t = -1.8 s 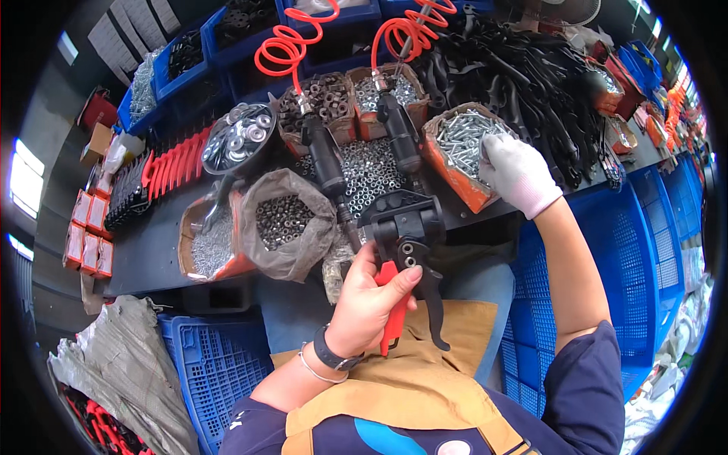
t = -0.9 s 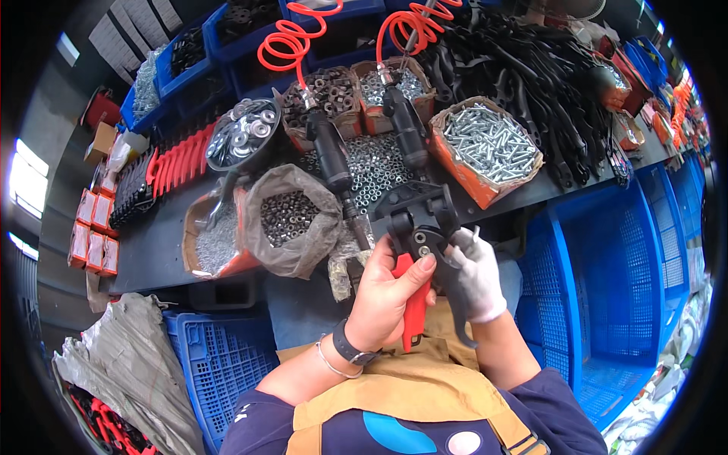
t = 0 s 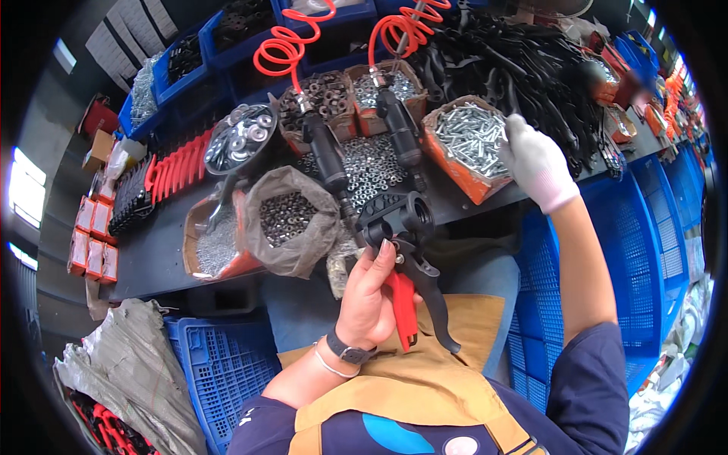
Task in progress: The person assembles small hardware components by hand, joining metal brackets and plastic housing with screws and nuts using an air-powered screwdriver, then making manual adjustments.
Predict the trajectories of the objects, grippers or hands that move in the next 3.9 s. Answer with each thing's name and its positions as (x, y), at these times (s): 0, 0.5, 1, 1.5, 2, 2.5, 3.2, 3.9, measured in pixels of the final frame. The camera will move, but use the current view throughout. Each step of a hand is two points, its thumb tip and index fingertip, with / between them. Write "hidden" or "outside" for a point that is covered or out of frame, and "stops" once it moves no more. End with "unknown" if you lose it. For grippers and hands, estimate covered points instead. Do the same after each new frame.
black hand tool with red handle: (404, 256) (359, 300) (349, 307) (313, 248) (317, 247) (370, 250) (370, 260) (335, 252)
black air screwdriver with short socket: (399, 127) (399, 127) (399, 127) (399, 127) (393, 113) (374, 267) (418, 294) (389, 120)
steel hex key: (491, 219) (401, 284) (383, 284) (360, 237) hidden hidden hidden hidden
left hand: (381, 245)/(404, 241) (335, 292)/(373, 269) (319, 286)/(366, 279) (288, 268)/(311, 229) (315, 253)/(323, 229) (387, 272)/(372, 242) (383, 270)/(378, 251) (340, 256)/(343, 240)
right hand: (500, 158)/(506, 147) (396, 291)/(387, 269) (393, 287)/(377, 271) (369, 298)/(367, 234) (398, 136)/(411, 85) (399, 325)/(454, 160) (443, 276)/(501, 153) (380, 130)/(384, 114)

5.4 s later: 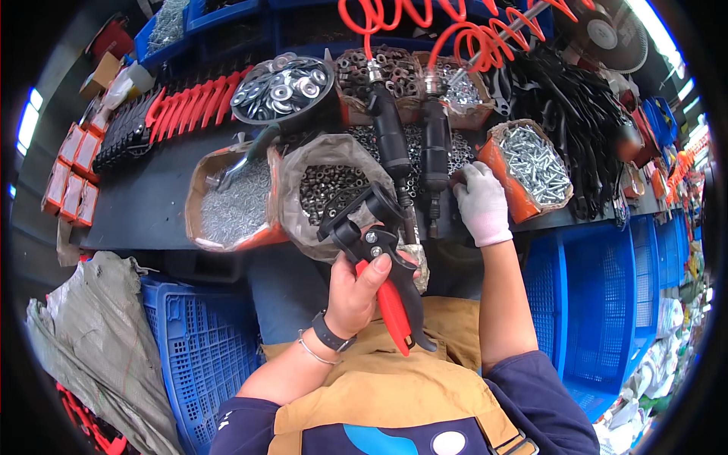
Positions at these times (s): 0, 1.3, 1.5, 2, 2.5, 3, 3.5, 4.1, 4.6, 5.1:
black hand tool with red handle: (375, 248) (371, 246) (387, 237) (375, 237) (379, 247) (387, 253) (329, 257) (356, 262) (374, 239) (416, 245)
black air screwdriver with short socket: (436, 146) (436, 146) (436, 146) (436, 146) (436, 146) (436, 146) (436, 146) (436, 146) (463, 139) (606, 306)
black air screwdriver with long socket: (387, 131) (387, 131) (387, 131) (386, 121) (592, 289) (580, 323) (376, 117) (381, 130) stops
steel hex key: hidden hidden hidden hidden hidden hidden (371, 277) (403, 296) (427, 311) hidden
left hand: (382, 257)/(388, 229) (376, 254)/(387, 227) (394, 247)/(398, 229) (393, 252)/(380, 228) (398, 269)/(385, 233) (405, 272)/(391, 238) (303, 263)/(353, 232) (331, 265)/(390, 254) (385, 256)/(399, 226) (435, 278)/(414, 232)
right hand: (458, 187)/(462, 178) (474, 185)/(476, 178) (467, 172)/(470, 163) (374, 145)/(407, 111) (610, 310)/(650, 147) (581, 331)/(639, 163) (378, 149)/(389, 125) (400, 268)/(390, 250) (435, 157)/(474, 121) (623, 333)/(671, 191)

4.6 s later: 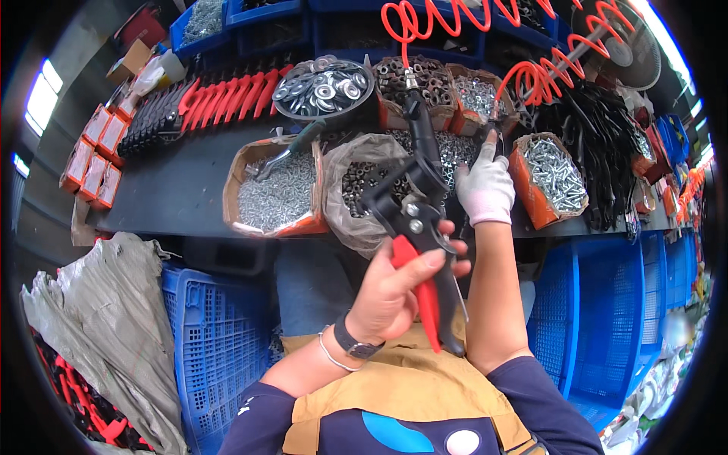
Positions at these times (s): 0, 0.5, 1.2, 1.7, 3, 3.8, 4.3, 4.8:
black hand tool with red handle: (415, 230) (449, 239) (460, 258) (426, 242) (406, 226) (398, 242) (325, 229) (260, 171)
black air screwdriver with short socket: (491, 148) (620, 280) (604, 296) (554, 169) (498, 162) stops
black air screwdriver with long socket: (422, 134) (422, 134) (422, 134) (422, 134) (607, 265) (602, 243) (421, 123) (428, 132)
left hand: (427, 244)/(437, 221) (465, 271)/(448, 227) (481, 291)/(469, 259) (435, 262)/(433, 243) (421, 257)/(407, 229) (417, 261)/(400, 228) (316, 246)/(362, 230) (289, 203)/(272, 164)
right hand: (464, 164)/(501, 132) (634, 301)/(669, 189) (578, 338)/(634, 244) (524, 166)/(547, 142) (618, 276)/(651, 161) (620, 243)/(638, 137) (417, 137)/(435, 107) (484, 276)/(457, 263)

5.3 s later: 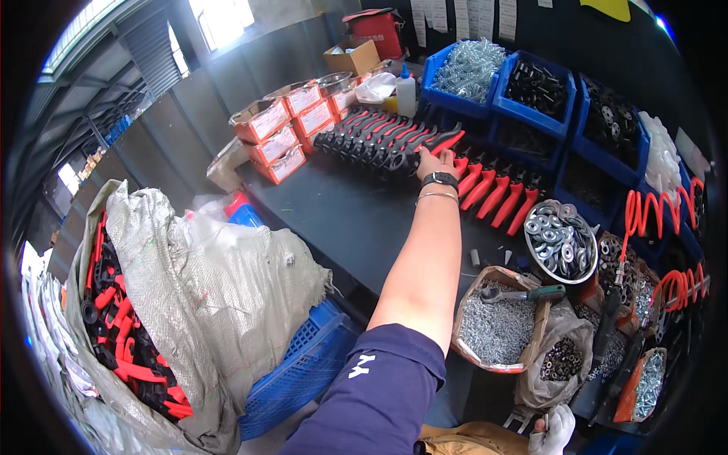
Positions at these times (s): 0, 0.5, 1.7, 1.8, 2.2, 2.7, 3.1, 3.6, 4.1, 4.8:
black tool body with red handle: hidden hidden hidden hidden hidden hidden (129, 302) (136, 356) (439, 313) (498, 307)
left hand: (418, 144)/(433, 147) (434, 172)/(432, 178) (405, 176)/(401, 181) (407, 178)/(402, 182) (410, 232)/(408, 226) (132, 332)/(116, 319) (142, 308)/(130, 294) (151, 353)/(139, 337) (380, 403)/(389, 399) (546, 390)/(556, 381)
right hand: (539, 420)/(547, 411) (540, 415)/(545, 418) (532, 417)/(540, 409) (533, 419)/(542, 411) (530, 414)/(541, 413) (536, 411)/(544, 408) (530, 415)/(539, 416) (537, 423)/(545, 426) (659, 361)/(655, 366) (675, 348)/(671, 352)

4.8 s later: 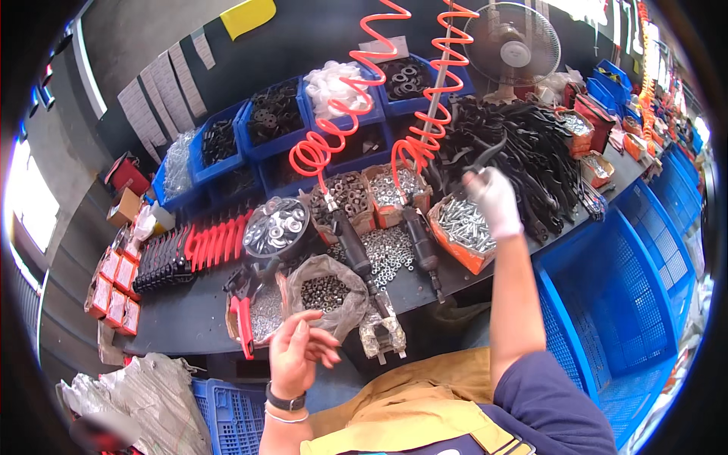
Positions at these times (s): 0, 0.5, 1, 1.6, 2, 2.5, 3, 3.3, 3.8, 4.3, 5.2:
curved black lever handle: (487, 156) (416, 240) (324, 333) (348, 308) (365, 290) (367, 298) (360, 305) (360, 309) (363, 303) (367, 300) (365, 317)
steel hex key: hidden hidden hidden hidden (361, 244) (367, 256) hidden hidden hidden hidden (364, 268)
left hand: (297, 325)/(318, 313) (246, 315)/(229, 297) (292, 304)/(294, 284) (301, 297)/(304, 278) (343, 293)/(344, 281) (337, 286)/(333, 285) (331, 269)/(328, 268) (339, 269)/(338, 266) (332, 266)/(332, 254) (341, 314)/(336, 310) (257, 303)/(234, 295)
right hand: (468, 177)/(470, 183) (332, 297)/(332, 296) (318, 283)/(311, 276) (313, 294)/(315, 284) (341, 256)/(340, 252) (350, 261)/(351, 263) (348, 267)/(347, 272) (349, 271)/(345, 273) (345, 262)/(345, 271) (351, 257)/(351, 271) (342, 280)/(349, 281)

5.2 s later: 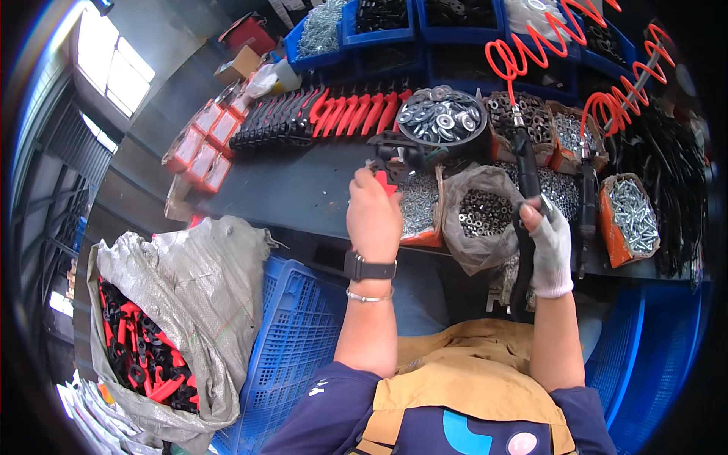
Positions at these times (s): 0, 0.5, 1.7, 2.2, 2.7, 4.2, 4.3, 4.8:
black tool body with red handle: (387, 176) (519, 255) (585, 272) (587, 281) (572, 277) (542, 311) (543, 312) (539, 270)
curved black lever handle: (524, 259) (555, 297) (585, 316) (588, 326) (577, 322) (534, 371) (533, 371) (565, 306)
steel hex key: (547, 206) hidden hidden hidden hidden (569, 311) (572, 309) hidden
left hand: (394, 194)/(370, 177) (532, 267)/(527, 246) (593, 293)/(587, 266) (593, 300)/(589, 272) (573, 275)/(573, 272) (531, 298)/(557, 302) (533, 298)/(560, 299) (522, 285)/(555, 262)
right hand: (523, 208)/(522, 211) (557, 261)/(549, 256) (598, 280)/(592, 275) (603, 288)/(589, 273) (643, 236)/(646, 228) (560, 324)/(571, 299) (567, 319)/(578, 297) (537, 329)/(565, 266)

